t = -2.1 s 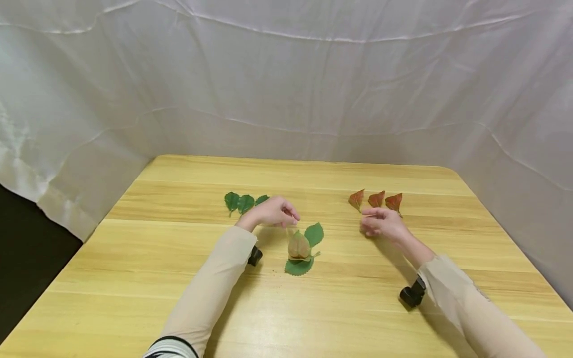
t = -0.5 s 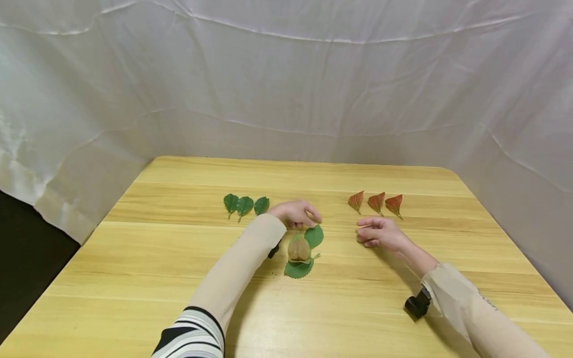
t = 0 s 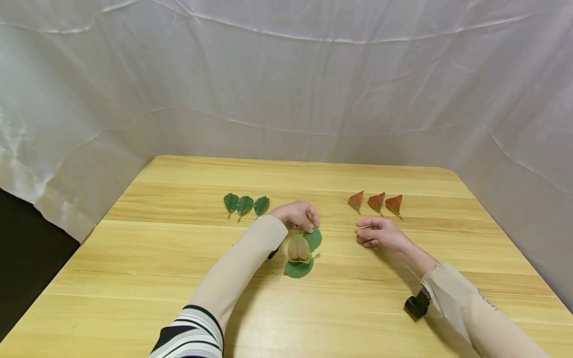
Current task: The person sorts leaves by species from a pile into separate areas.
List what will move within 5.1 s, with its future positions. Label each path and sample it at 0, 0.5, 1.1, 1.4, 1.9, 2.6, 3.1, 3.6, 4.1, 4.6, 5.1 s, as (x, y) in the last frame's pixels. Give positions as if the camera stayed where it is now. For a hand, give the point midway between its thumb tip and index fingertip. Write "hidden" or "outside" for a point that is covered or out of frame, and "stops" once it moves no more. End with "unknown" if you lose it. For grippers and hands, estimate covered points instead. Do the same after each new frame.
green serrated leaf: (313, 239) (318, 248) (318, 250) (318, 249) (315, 249) (310, 242) (311, 242) (312, 242) (312, 242) (313, 240) (307, 235)
left hand: (316, 230) (317, 232) (320, 237) (320, 237) (313, 238) (300, 235) (306, 235) (305, 237) (306, 235) (307, 231) (304, 224)

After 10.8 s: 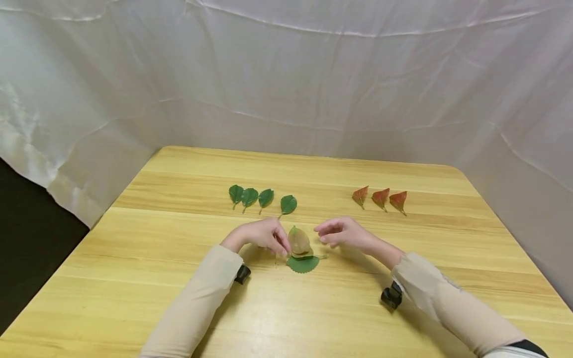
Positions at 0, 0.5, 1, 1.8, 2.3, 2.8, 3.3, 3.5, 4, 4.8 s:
red-green leaf with tan underside: (299, 240) (298, 241) (299, 239) (326, 230) (328, 228) (343, 224) (351, 227) (354, 229) (354, 246) (374, 232)
right hand: (319, 234) (307, 233) (306, 235) (331, 227) (336, 221) (349, 223) (353, 223) (353, 220) (347, 238) (376, 226)

